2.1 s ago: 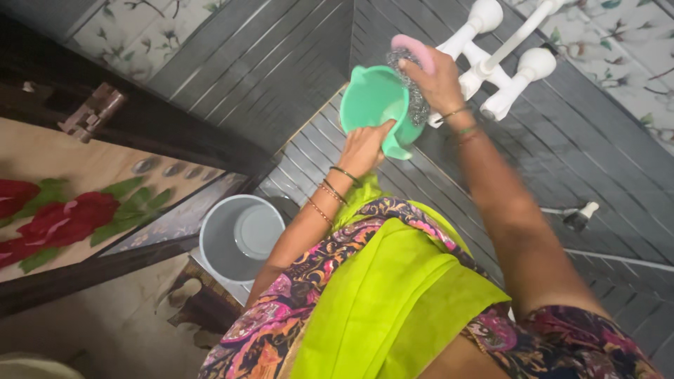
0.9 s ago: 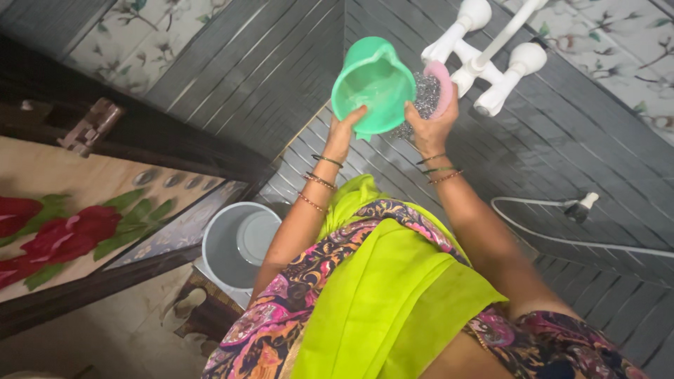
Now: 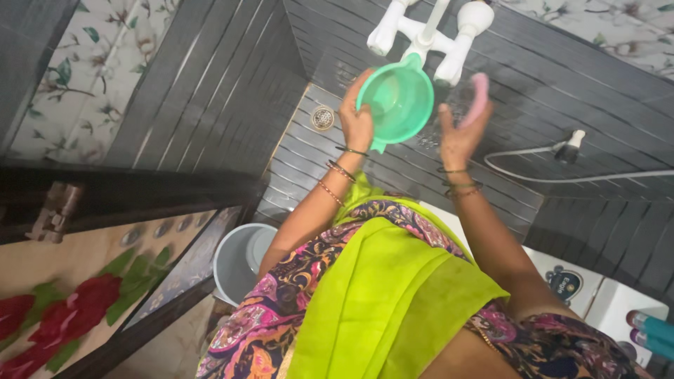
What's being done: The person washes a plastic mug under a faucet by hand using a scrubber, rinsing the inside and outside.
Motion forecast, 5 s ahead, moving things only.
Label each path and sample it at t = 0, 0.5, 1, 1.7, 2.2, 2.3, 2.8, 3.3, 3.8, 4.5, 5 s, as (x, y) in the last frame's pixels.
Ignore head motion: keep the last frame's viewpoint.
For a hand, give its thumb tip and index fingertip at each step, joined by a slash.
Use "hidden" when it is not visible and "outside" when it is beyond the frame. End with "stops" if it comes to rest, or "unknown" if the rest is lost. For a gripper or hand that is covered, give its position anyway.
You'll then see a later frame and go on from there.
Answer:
green plastic mug: (395, 102) (419, 96) (439, 111) (423, 96) (416, 103) (414, 107) (423, 100) (426, 100) (432, 98) (354, 95) (349, 102)
steel wool scrubber with pink handle: (467, 105) hidden hidden hidden hidden hidden hidden hidden hidden (424, 75) (446, 88)
left hand: (365, 108)/(372, 74) (441, 130)/(445, 103) (404, 103)/(405, 53) (390, 71)/(391, 37) (387, 80)/(393, 50) (383, 78)/(392, 49) (390, 77)/(399, 39) (397, 80)/(403, 43) (402, 84)/(404, 39) (294, 77)/(317, 46) (288, 87)/(316, 51)
right hand: (435, 106)/(471, 79) (404, 118)/(407, 98) (422, 113)/(416, 83) (388, 111)/(382, 81) (385, 110)/(380, 82) (380, 118)/(374, 91) (396, 112)/(391, 86) (389, 114)/(386, 89) (393, 114)/(388, 90) (417, 80)/(407, 54) (440, 91)/(433, 63)

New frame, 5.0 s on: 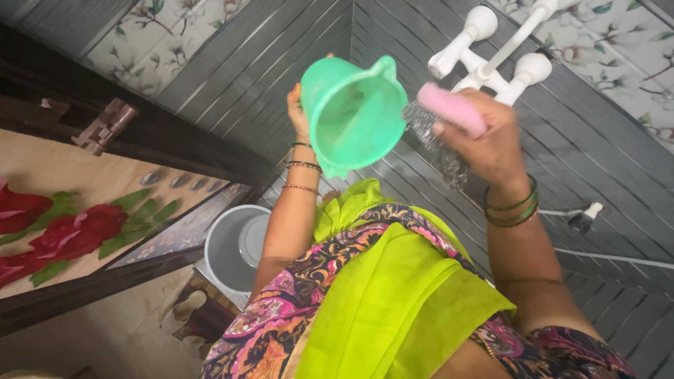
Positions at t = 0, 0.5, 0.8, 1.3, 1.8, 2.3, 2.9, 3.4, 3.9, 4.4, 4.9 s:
green plastic mug: (353, 113) (377, 101) (400, 121) (407, 109) (401, 115) (380, 109) (388, 114) (374, 106) (326, 96) (374, 101) (386, 104)
steel wool scrubber with pink handle: (444, 124) (389, 140) hidden hidden hidden (385, 163) hidden hidden (399, 108) hidden hidden
left hand: (296, 84)/(332, 56) (317, 84)/(355, 80) (350, 89)/(367, 92) (377, 107)/(376, 113) (369, 98)/(374, 95) (351, 98)/(371, 96) (362, 98)/(372, 93) (341, 96)/(360, 88) (279, 90)/(305, 73) (339, 93)/(357, 85) (356, 90)/(364, 87)
right hand: (438, 126)/(438, 98) (377, 134)/(377, 117) (380, 127)/(380, 110) (389, 121)/(392, 110) (381, 131)/(383, 114) (376, 145)/(373, 127) (365, 127)/(363, 107) (367, 119)/(363, 99) (394, 119)/(390, 93) (372, 137)/(364, 110) (364, 116)/(360, 95)

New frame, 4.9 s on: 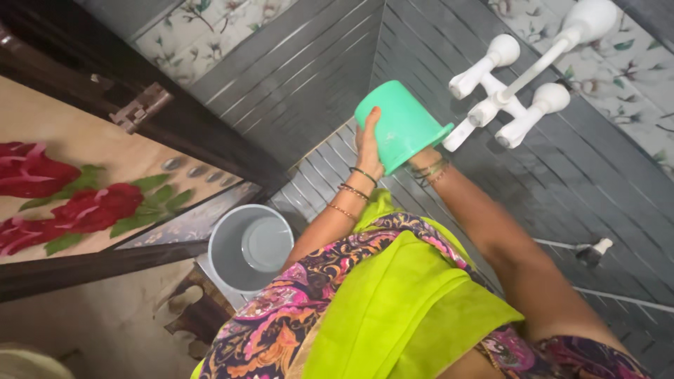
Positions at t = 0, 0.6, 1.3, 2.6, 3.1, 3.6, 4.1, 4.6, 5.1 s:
green plastic mug: (401, 125) (397, 126) (384, 113) (358, 113) (394, 117) (388, 115) (352, 102) (343, 109) (359, 108)
steel wool scrubber with pink handle: hidden hidden hidden (368, 122) (381, 157) (392, 185) (373, 145) (432, 116) (385, 134)
left hand: (374, 109)/(381, 108) (372, 112)/(373, 105) (348, 105)/(370, 98) (322, 105)/(348, 94) (354, 114)/(377, 98) (343, 104)/(372, 92) (312, 99)/(333, 89) (298, 100)/(328, 82) (315, 94)/(343, 82)
right hand: (380, 134)/(377, 114) (383, 147)/(378, 127) (386, 132)/(384, 124) (376, 131)/(373, 105) (378, 130)/(378, 111) (380, 147)/(382, 127) (370, 147)/(362, 130) (424, 116)/(424, 84) (383, 148)/(385, 122)

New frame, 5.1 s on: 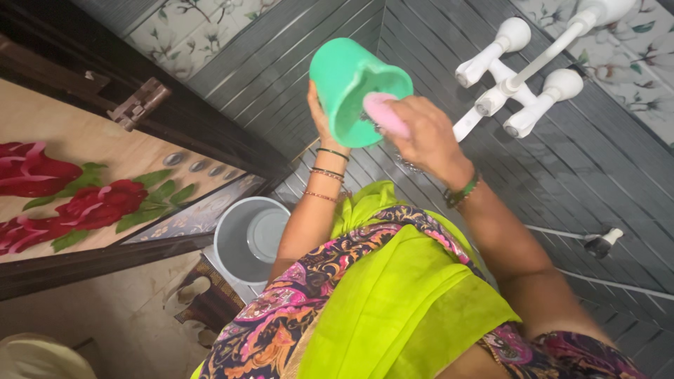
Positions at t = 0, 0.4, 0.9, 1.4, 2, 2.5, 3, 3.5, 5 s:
green plastic mug: (357, 91) (358, 89) (349, 96) (352, 97) (337, 100) (350, 94) (359, 97) (386, 105) (340, 91)
steel wool scrubber with pink handle: (385, 117) (365, 117) (357, 134) (348, 131) (365, 111) (363, 119) hidden hidden (413, 95)
left hand: (310, 79)/(339, 64) (313, 88)/(335, 75) (313, 97)/(337, 83) (315, 99)/(339, 88) (298, 94)/(324, 81) (306, 98)/(334, 81) (317, 91)/(348, 84) (340, 88)/(363, 84) (294, 90)/(321, 66)
right hand: (384, 132)/(385, 105) (372, 126)/(368, 107) (359, 142)/(355, 131) (353, 133)/(362, 129) (374, 120)/(366, 98) (372, 129)/(366, 107) (372, 132)/(365, 108) (363, 108)/(364, 90) (402, 97)/(413, 70)

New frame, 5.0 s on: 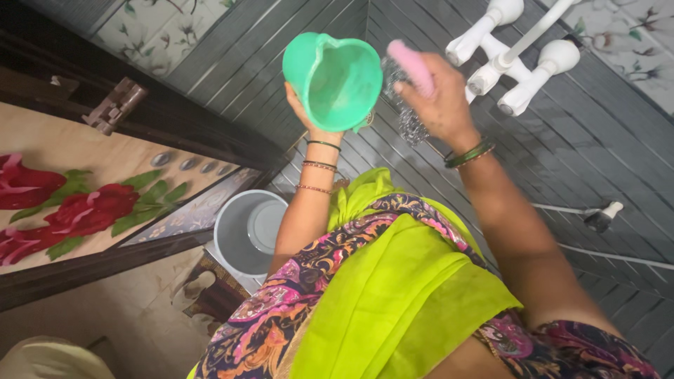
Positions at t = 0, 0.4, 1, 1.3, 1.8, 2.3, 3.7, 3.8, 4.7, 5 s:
green plastic mug: (334, 81) (393, 95) (363, 90) (390, 105) (367, 90) (356, 84) (354, 88) (354, 92) (350, 98) (339, 88)
steel wool scrubber with pink handle: (408, 83) (391, 110) (377, 133) (379, 131) (382, 127) (375, 97) (385, 48) (376, 52) (382, 60) (392, 76)
left hand: (287, 81)/(314, 56) (347, 86)/(372, 78) (328, 86)/(355, 76) (348, 90)/(373, 83) (326, 82)/(357, 76) (328, 77)/(349, 66) (324, 88)/(347, 75) (326, 87)/(349, 72) (319, 89)/(346, 77) (309, 89)/(335, 69)
right hand: (396, 85)/(408, 57) (365, 107)/(364, 86) (386, 139)/(378, 126) (376, 124)/(371, 99) (379, 136)/(376, 120) (375, 109)/(366, 86) (376, 63)/(375, 36) (370, 67)/(370, 41) (371, 74)/(375, 46) (377, 71)/(386, 54)

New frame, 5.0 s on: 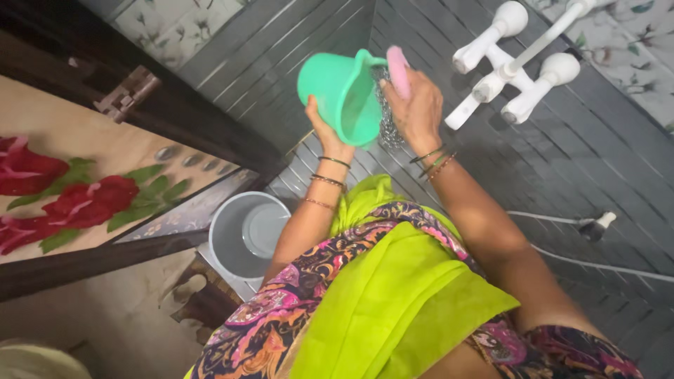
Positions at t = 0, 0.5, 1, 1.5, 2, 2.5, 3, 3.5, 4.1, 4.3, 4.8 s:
green plastic mug: (341, 96) (340, 96) (340, 91) (350, 97) (384, 126) (381, 124) (390, 127) (386, 130) (412, 123) (406, 116) (376, 106)
steel wool scrubber with pink handle: (395, 86) (387, 72) (434, 86) (409, 91) (424, 82) (445, 55) hidden hidden hidden (412, 174) (420, 134)
left hand: (311, 95)/(338, 77) (312, 100)/(336, 83) (296, 96)/(319, 78) (322, 96)/(342, 77) (334, 97)/(364, 98) (328, 104)/(354, 99) (337, 113)/(366, 91) (347, 107)/(359, 102) (384, 99)/(397, 81) (364, 90)/(383, 80) (340, 88)/(351, 72)
right hand: (380, 81)/(390, 65) (379, 95)/(391, 57) (425, 78)/(431, 52) (386, 105)/(410, 56) (423, 106)/(408, 58) (414, 96)/(425, 34) (361, 129)/(361, 105) (363, 125)/(357, 108) (396, 111)/(381, 101) (409, 114)/(395, 105) (409, 130)/(400, 101)

